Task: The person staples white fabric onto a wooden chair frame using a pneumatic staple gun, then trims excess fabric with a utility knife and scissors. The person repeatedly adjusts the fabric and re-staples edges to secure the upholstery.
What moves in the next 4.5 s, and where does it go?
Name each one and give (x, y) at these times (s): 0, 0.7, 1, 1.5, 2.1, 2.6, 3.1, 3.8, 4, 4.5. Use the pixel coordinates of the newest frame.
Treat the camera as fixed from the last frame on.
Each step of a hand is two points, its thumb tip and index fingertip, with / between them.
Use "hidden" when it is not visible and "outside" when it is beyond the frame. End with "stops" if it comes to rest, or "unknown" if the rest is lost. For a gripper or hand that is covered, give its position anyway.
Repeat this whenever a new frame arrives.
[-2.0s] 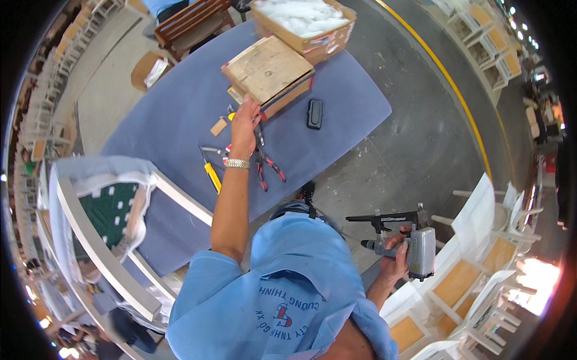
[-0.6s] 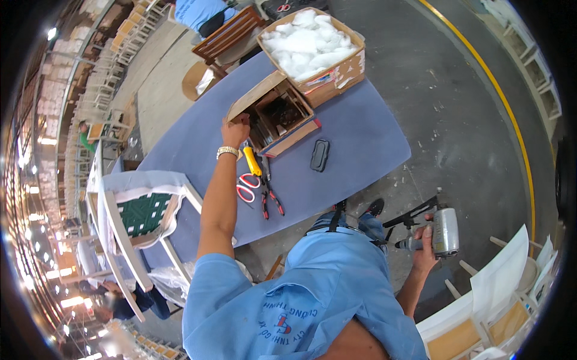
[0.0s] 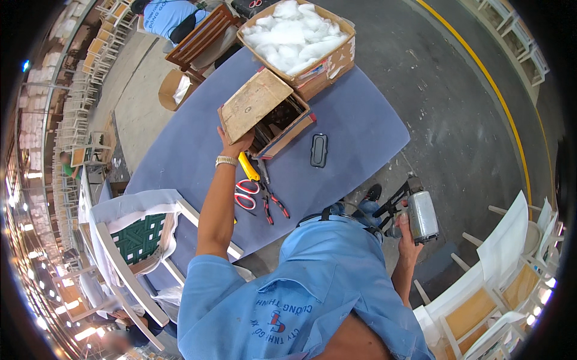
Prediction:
pneumatic staple gun: (415, 214) (448, 209) (449, 215) (417, 255) (272, 338) (202, 315) (179, 274) (132, 242) (126, 243) (124, 246)
strip of staples: hidden (358, 174) (423, 213) hidden hidden hidden hidden hidden hidden hidden
left hand: (255, 129)/(247, 119) (334, 171)/(329, 158) (412, 219)/(413, 208) (378, 317)/(369, 296) (281, 352)/(262, 352) (215, 320)/(197, 318) (72, 266)/(70, 244) (93, 207)/(100, 186) (96, 215)/(92, 193) (96, 214)/(92, 194)
right hand: (401, 215)/(411, 201) (458, 228)/(447, 197) (466, 224)/(453, 203) (443, 209)/(431, 211) (273, 337)/(260, 334) (208, 331)/(197, 322) (185, 282)/(178, 272) (134, 248)/(128, 236) (129, 248)/(122, 238) (129, 252)/(119, 238)

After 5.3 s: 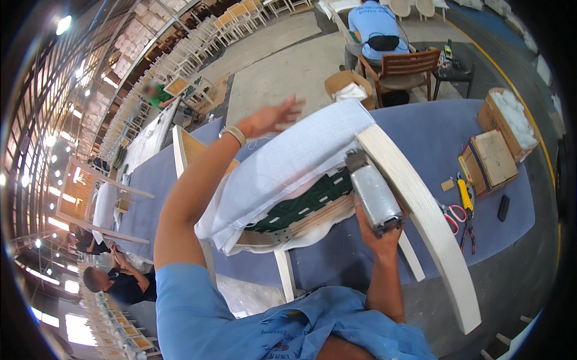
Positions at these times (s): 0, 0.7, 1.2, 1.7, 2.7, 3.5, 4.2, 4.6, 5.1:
pneumatic staple gun: (374, 193) (387, 191) (345, 215) (328, 223) (355, 213) (312, 234) (342, 219) (305, 240) (299, 245)
left hand: (301, 96)/(311, 105) (328, 134)/(336, 108) (312, 178)/(330, 128) (305, 182)/(329, 131) (301, 168)/(306, 128) (287, 207)/(300, 157) (284, 194)/(285, 139) (277, 202)/(276, 148) (270, 202)/(277, 148)
right hand: (360, 201)/(372, 186) (365, 200)/(372, 190) (334, 225)/(342, 208) (318, 238)/(329, 207) (332, 221)/(344, 207) (307, 241)/(313, 222) (322, 231)/(330, 216) (299, 247)/(303, 229) (293, 250)/(296, 232)

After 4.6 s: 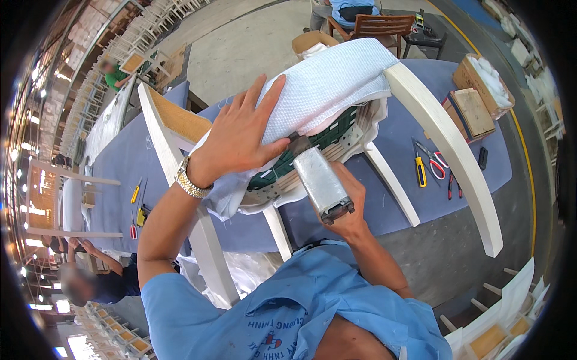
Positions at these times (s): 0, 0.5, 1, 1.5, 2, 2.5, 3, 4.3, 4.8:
pneumatic staple gun: (320, 181) (314, 187) (338, 172) (337, 166) (309, 188) (301, 194) (325, 187) (347, 202) (344, 235)
left hand: (279, 142)/(280, 78) (269, 144)/(280, 78) (265, 147)/(269, 80) (278, 139)/(266, 80) (266, 150)/(264, 86) (262, 152)/(266, 87) (237, 124)/(229, 76) (266, 273)/(253, 228) (238, 286)/(214, 253)
right hand: (313, 191)/(316, 168) (307, 194)/(310, 171) (319, 186)/(324, 165) (318, 183)/(324, 162) (298, 201)/(301, 175) (295, 203)/(294, 179) (307, 202)/(308, 182) (340, 216)/(345, 208) (338, 247)/(345, 242)

